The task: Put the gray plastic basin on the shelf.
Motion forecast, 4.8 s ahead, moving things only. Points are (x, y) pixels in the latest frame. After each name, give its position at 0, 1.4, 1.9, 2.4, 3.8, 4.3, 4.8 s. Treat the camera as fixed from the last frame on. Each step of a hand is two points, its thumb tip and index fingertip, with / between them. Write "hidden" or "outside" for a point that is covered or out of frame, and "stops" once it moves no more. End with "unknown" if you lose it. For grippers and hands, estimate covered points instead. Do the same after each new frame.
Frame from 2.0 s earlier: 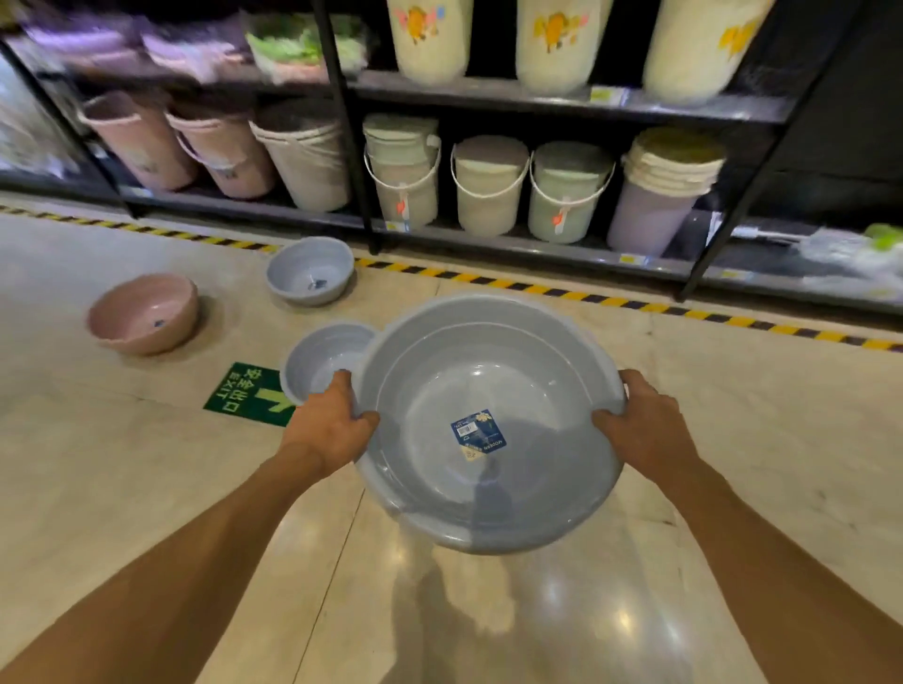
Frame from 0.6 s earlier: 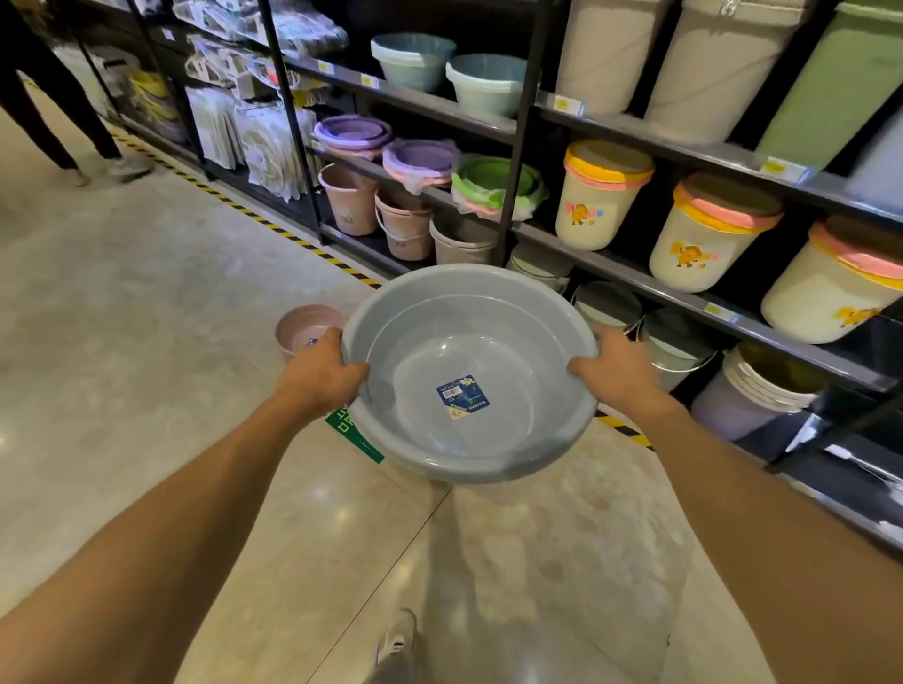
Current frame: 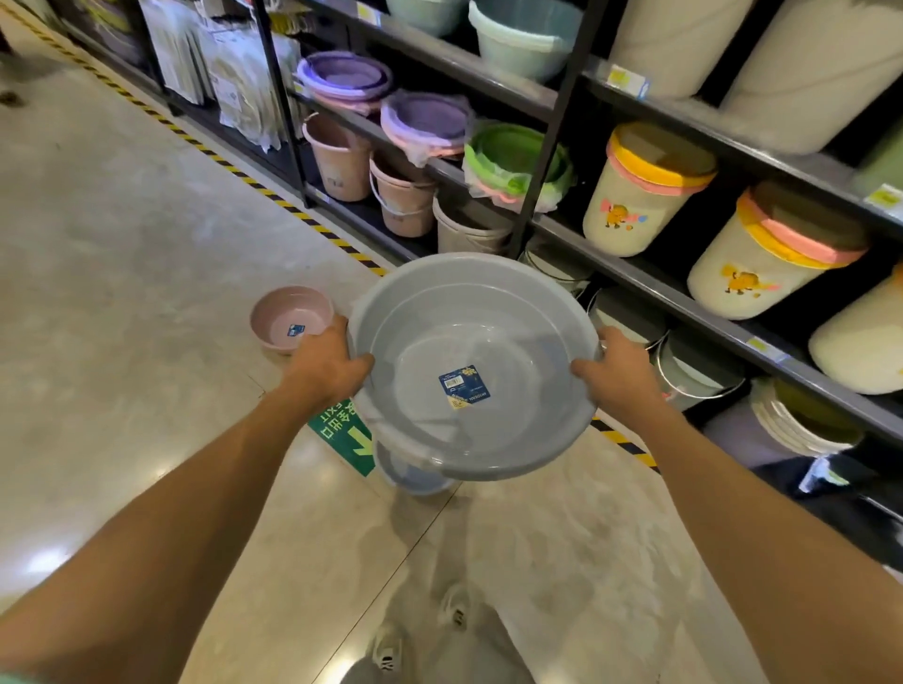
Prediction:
gray plastic basin: (473, 364) (424, 438) (423, 446) (423, 447) (466, 191) (485, 186) (452, 164)
left hand: (372, 356)/(353, 330) (381, 443)/(371, 430) (384, 449)/(373, 438) (385, 451)/(377, 440) (372, 174)/(362, 169) (401, 172)/(388, 169) (379, 153)/(364, 153)
right hand: (572, 363)/(588, 341) (464, 432)/(468, 418) (461, 441)/(467, 426) (460, 442)/(466, 428) (553, 189)/(561, 176) (564, 177)/(572, 163) (520, 160)/(527, 153)

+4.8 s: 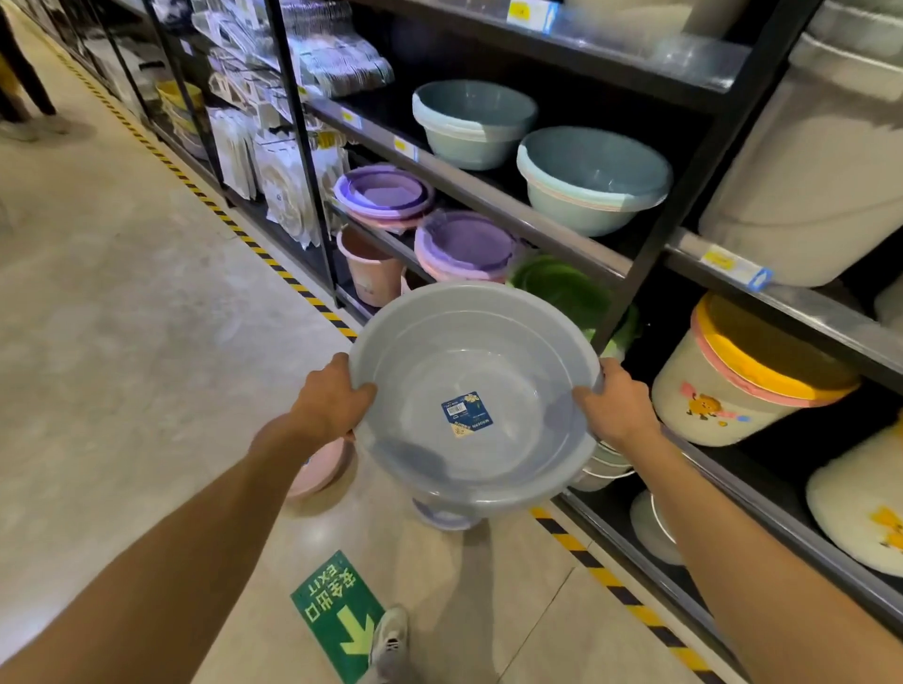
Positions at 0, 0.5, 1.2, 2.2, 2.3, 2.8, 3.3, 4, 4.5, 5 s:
gray plastic basin: (476, 395) (471, 346) (460, 435) (453, 481) (453, 481) (452, 480) (415, 408) (304, 259) (259, 280) (222, 304)
left hand: (370, 385)/(351, 378) (391, 335)/(378, 333) (414, 427)/(404, 427) (411, 477)/(403, 475) (412, 477)/(404, 474) (413, 474)/(406, 469) (358, 409)/(350, 404) (198, 277)/(179, 274) (156, 314)/(132, 312) (145, 330)/(130, 336)
right hand: (576, 389)/(585, 372) (546, 347)/(559, 339) (508, 438)/(517, 428) (491, 480)/(500, 471) (491, 480)/(501, 473) (489, 479)/(493, 471) (463, 394)/(464, 385) (381, 222)/(382, 214) (329, 238)/(331, 233) (281, 273)/(285, 270)

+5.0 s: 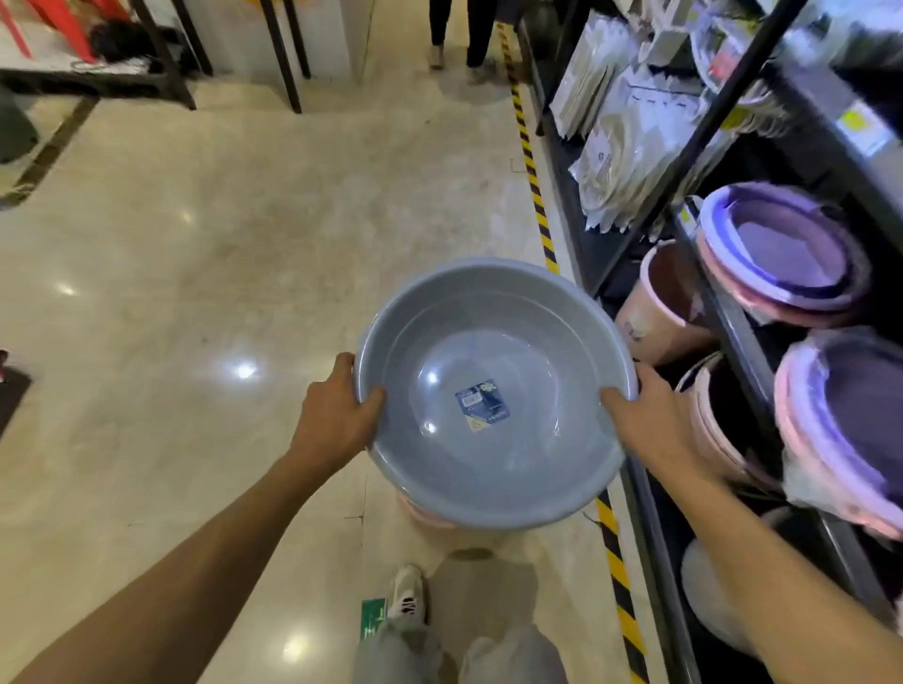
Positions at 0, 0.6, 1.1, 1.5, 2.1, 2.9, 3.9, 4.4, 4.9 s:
gray plastic basin: (495, 392) (449, 449) (451, 472) (451, 472) (455, 452) (538, 141) (591, 34) outside outside
left hand: (386, 381)/(367, 372) (393, 446)/(387, 440) (401, 469)/(394, 467) (406, 474)/(394, 465) (406, 455)/(401, 439) (369, 83)/(352, 92) outside outside outside
right hand: (604, 391)/(607, 378) (499, 444)/(507, 436) (497, 467)/(502, 460) (493, 469)/(500, 464) (502, 443)/(504, 439) (756, 64)/(719, 112) outside/(746, 37) outside outside

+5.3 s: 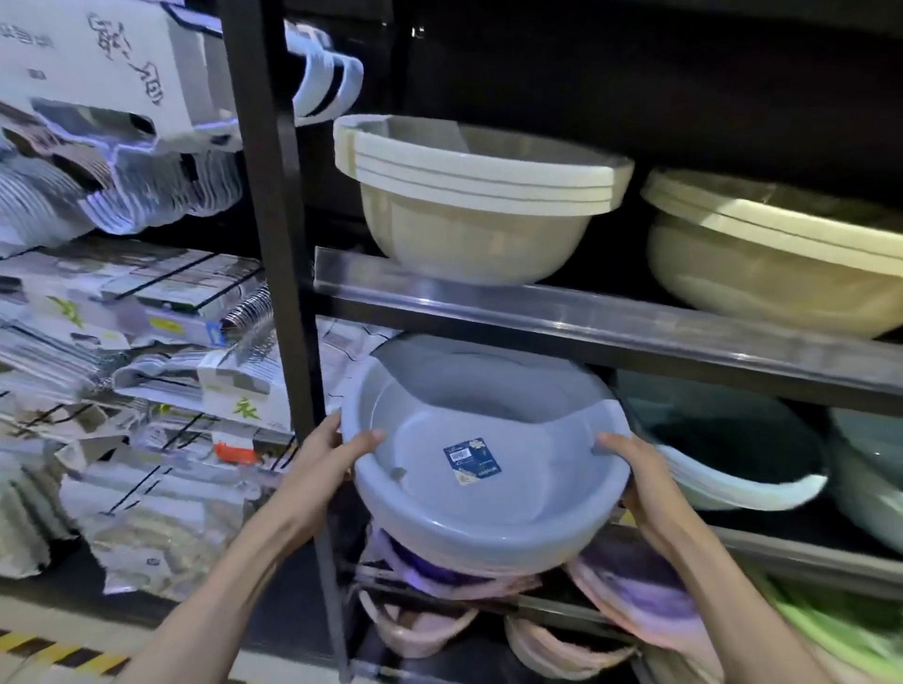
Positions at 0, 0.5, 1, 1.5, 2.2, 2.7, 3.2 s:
gray plastic basin: (484, 451) (482, 403) (489, 384) stops
pink plastic basin: hidden (477, 473) (481, 449) (484, 443) (484, 440) stops
left hand: (383, 436)/(379, 414) (399, 369)/(388, 382) (405, 360)/(411, 362) (410, 360)/(418, 363) (431, 399)/(415, 389) (457, 420)/(417, 403) (456, 420)/(416, 413)
right hand: (594, 436)/(580, 428) (581, 398)/(566, 394) (579, 375)/(574, 379) (579, 380)/(570, 380) (565, 406)/(567, 394) (514, 434)/(547, 432) (515, 433)/(546, 434)

